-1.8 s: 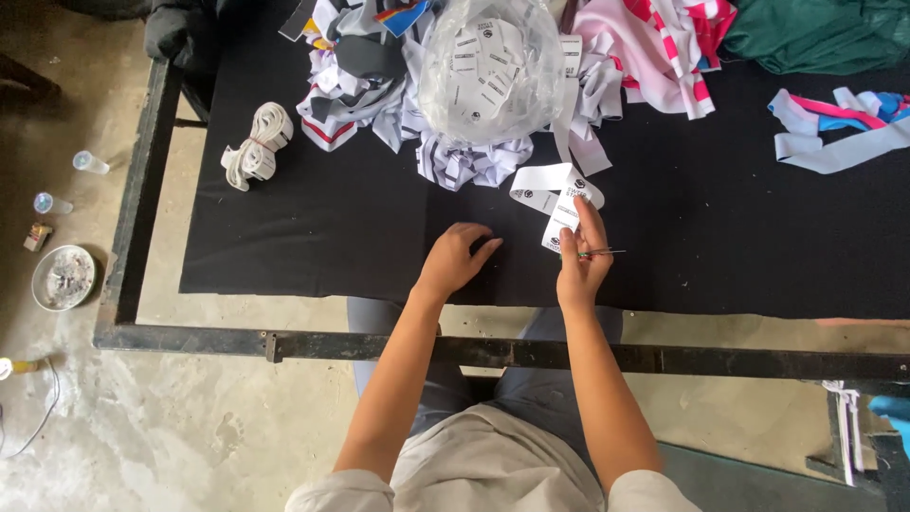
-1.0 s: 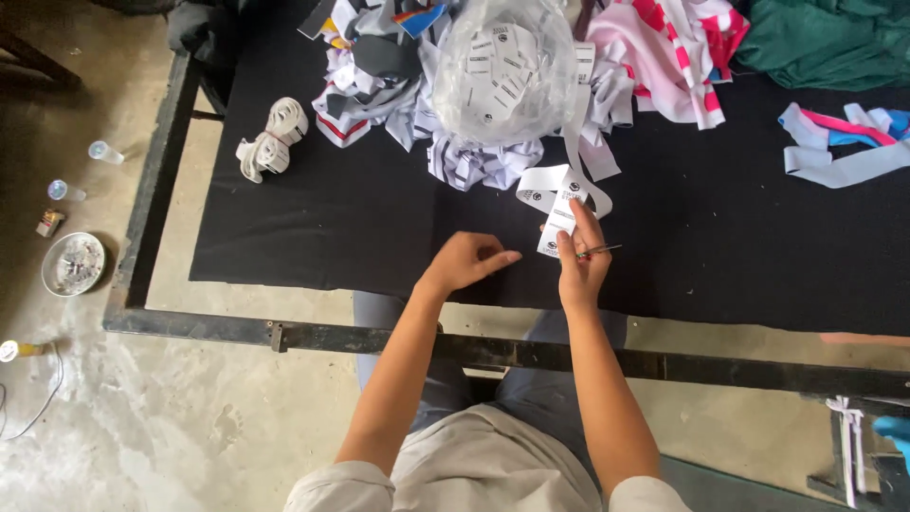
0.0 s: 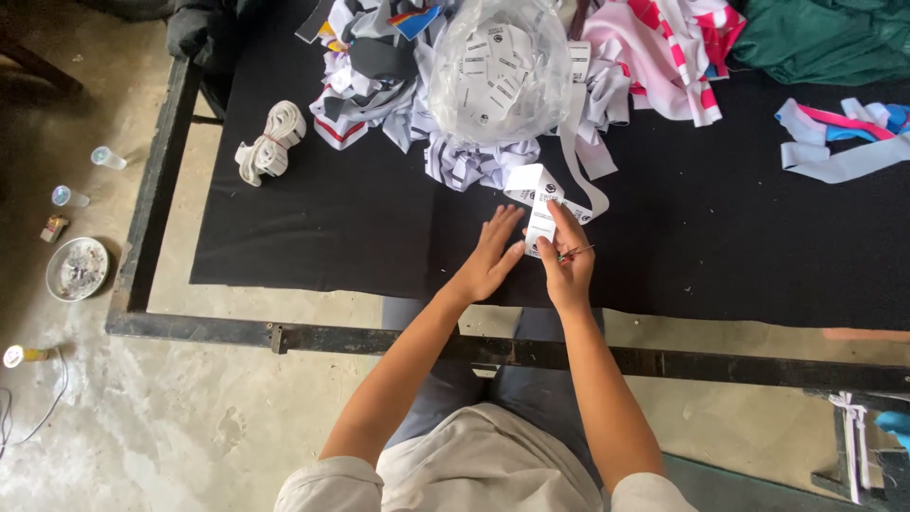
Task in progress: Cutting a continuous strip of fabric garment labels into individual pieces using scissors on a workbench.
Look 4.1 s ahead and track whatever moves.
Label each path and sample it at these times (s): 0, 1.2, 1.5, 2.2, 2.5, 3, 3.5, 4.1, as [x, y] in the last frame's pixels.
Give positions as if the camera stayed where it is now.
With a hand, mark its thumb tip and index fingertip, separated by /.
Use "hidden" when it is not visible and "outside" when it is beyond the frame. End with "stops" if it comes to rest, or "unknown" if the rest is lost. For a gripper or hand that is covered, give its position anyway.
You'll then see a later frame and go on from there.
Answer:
white printed label strip: [552, 191] [554, 190] [553, 189] [547, 201] [550, 199] [547, 210] [556, 211] [512, 224]
small thread snips: [573, 253] [568, 254] [571, 254] [556, 246] [584, 243] [627, 247] [649, 255] [536, 258]
left hand: [523, 245]/[523, 211] [525, 248]/[518, 204] [471, 226]/[459, 183] [520, 236]/[518, 225] [509, 247]/[504, 253] [442, 200]/[441, 205] [399, 191]/[406, 197] [487, 217]/[479, 195]
right hand: [539, 239]/[549, 204] [542, 235]/[553, 201] [540, 237]/[552, 201] [511, 257]/[506, 223] [555, 233]/[556, 203] [611, 225]/[618, 194] [640, 228]/[662, 201] [515, 246]/[508, 238]

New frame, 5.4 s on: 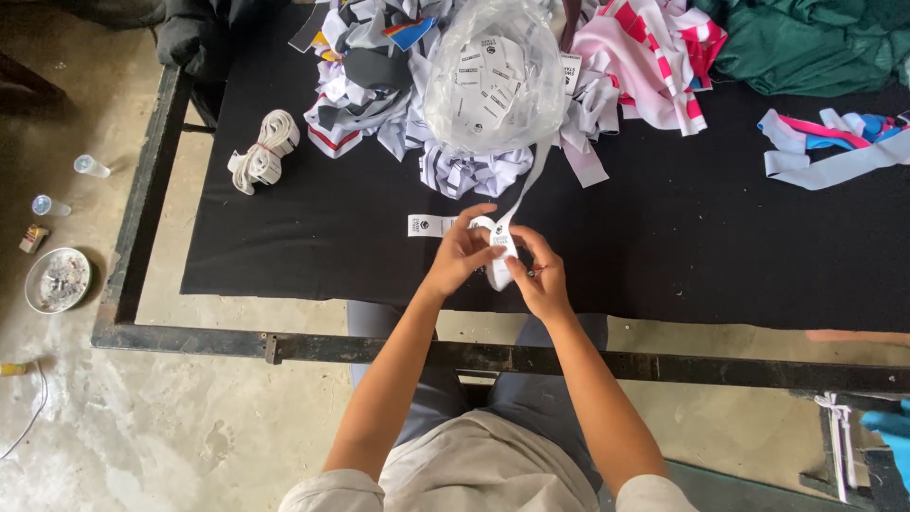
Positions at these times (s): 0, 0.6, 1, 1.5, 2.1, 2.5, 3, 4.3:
white printed label strip: [500, 239] [530, 238] [535, 226] [524, 248] [517, 232] [500, 234] [437, 205] [511, 198]
small thread snips: [539, 269] [556, 284] [559, 295] [555, 365] [510, 299] [521, 283] [557, 249] [554, 255]
left hand: [503, 254]/[496, 209] [498, 239]/[497, 211] [520, 271]/[519, 240] [507, 250]/[514, 240] [473, 220]/[494, 209] [467, 221]/[468, 203] [479, 224]/[447, 193] [527, 229]/[498, 183]
right hand: [505, 258]/[509, 230] [533, 252]/[525, 240] [528, 261]/[522, 240] [517, 313]/[500, 303] [489, 266]/[487, 269] [504, 253]/[497, 241] [548, 225]/[545, 217] [524, 236]/[531, 205]

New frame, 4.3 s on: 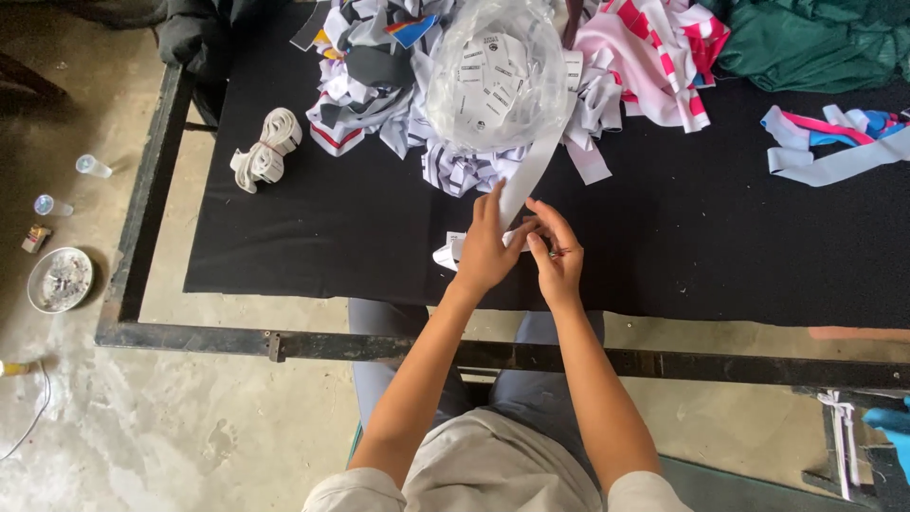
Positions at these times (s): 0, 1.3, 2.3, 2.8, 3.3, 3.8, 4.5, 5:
white printed label strip: [515, 196] [538, 214] [562, 223] [571, 232] [563, 210] stops
small thread snips: [557, 253] [586, 240] [577, 244] [528, 264] [628, 251] [604, 242] [528, 264] [544, 247]
left hand: [530, 227]/[501, 181] [508, 232]/[511, 229] [476, 217]/[466, 190] [511, 235]/[493, 185] [465, 212]/[453, 185] [482, 214]/[482, 197] [494, 222]/[477, 208] [497, 217]/[482, 204]
right hand: [528, 234]/[535, 203] [558, 224]/[558, 200] [562, 226]/[585, 198] [500, 252]/[500, 220] [612, 223]/[638, 202] [582, 220]/[605, 198] [504, 245]/[505, 242] [509, 239]/[506, 249]

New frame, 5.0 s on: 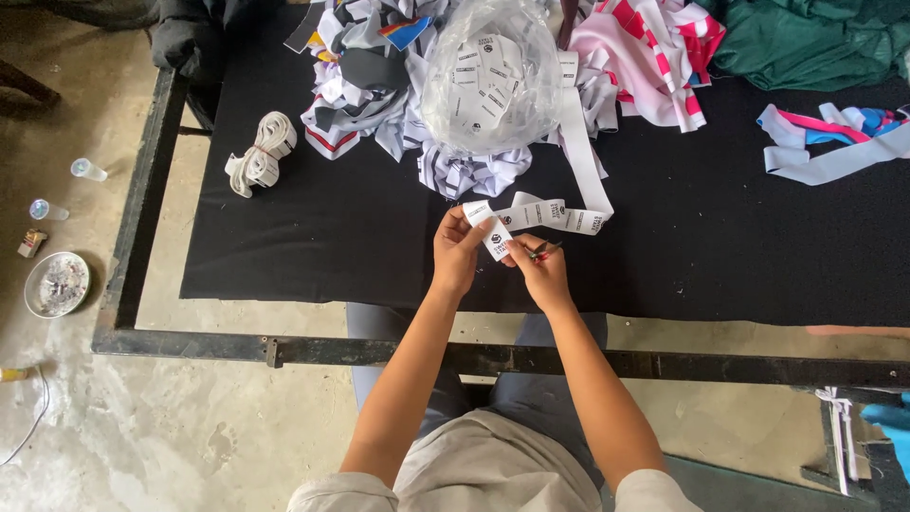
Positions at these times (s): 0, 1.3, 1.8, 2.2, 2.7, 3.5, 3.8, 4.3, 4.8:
small thread snips: [540, 250] [522, 254] [524, 257] [533, 249] [542, 241] [520, 231] [526, 223] [546, 228] [549, 225]
left hand: [493, 220]/[478, 208] [465, 213]/[439, 205] [428, 208]/[409, 203] [488, 226]/[475, 200] [488, 229]/[484, 216] [497, 238]/[493, 220] [497, 239]/[488, 212] [520, 265]/[518, 223] [516, 248]/[518, 227]
right hand: [505, 242]/[502, 253] [507, 255]/[504, 258] [509, 259]/[508, 267] [516, 247]/[512, 253] [518, 237]/[523, 236] [512, 239]/[518, 233] [527, 225]/[530, 223] [525, 231]/[534, 242] [549, 227]/[541, 233]

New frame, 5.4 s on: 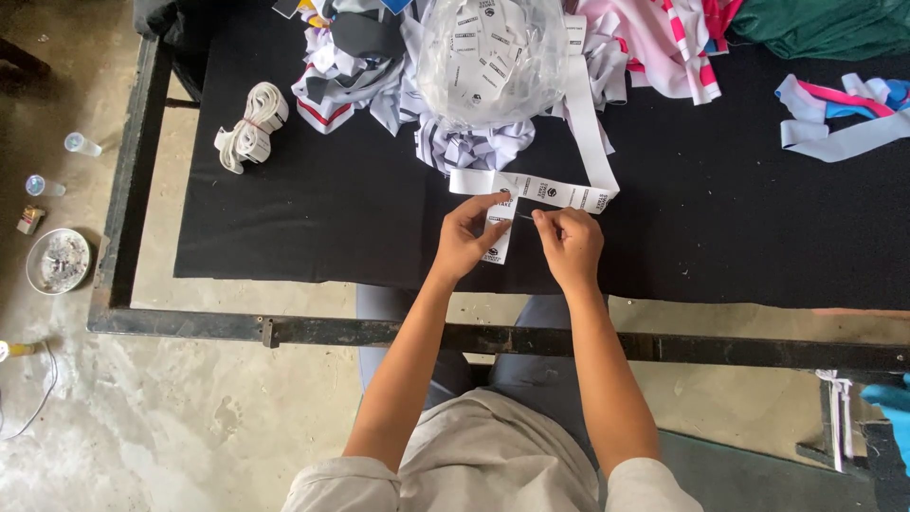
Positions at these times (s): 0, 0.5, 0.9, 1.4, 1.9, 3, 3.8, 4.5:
left hand: [508, 224]/[505, 198] [516, 233]/[519, 206] stops

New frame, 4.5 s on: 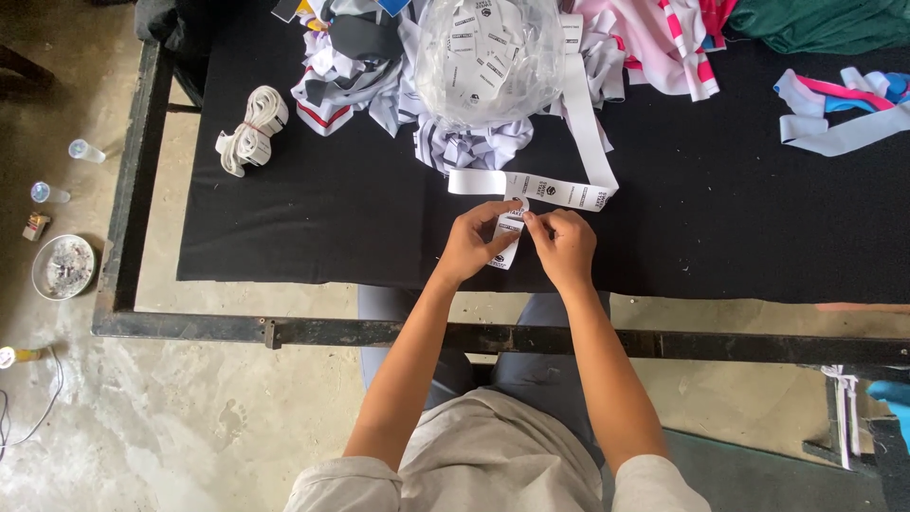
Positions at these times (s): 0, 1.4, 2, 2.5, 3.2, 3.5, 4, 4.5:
white printed label strip: [549, 191] [549, 189] [548, 189] [547, 189] [537, 184] [531, 183] stops
small thread snips: [536, 222] [526, 222] [548, 220] [548, 217] [544, 52] outside [493, 16] [550, 170]
single white garment label: hidden hidden [510, 236] [513, 234] [524, 87] [479, 35] [481, 66] [477, 66]
left hand: [516, 237]/[518, 208] [519, 236]/[520, 205] [519, 232]/[510, 202] [523, 230]/[518, 203] [504, 206]/[490, 188] [505, 207]/[499, 192] [506, 207]/[499, 191] [518, 217]/[495, 168]
right hand: [525, 214]/[536, 231] [520, 213]/[530, 228] [527, 219]/[529, 211] [524, 217]/[526, 216] [526, 54]/[538, 72] [496, 11]/[506, 31] [485, 36]/[498, 47] [528, 169]/[529, 170]

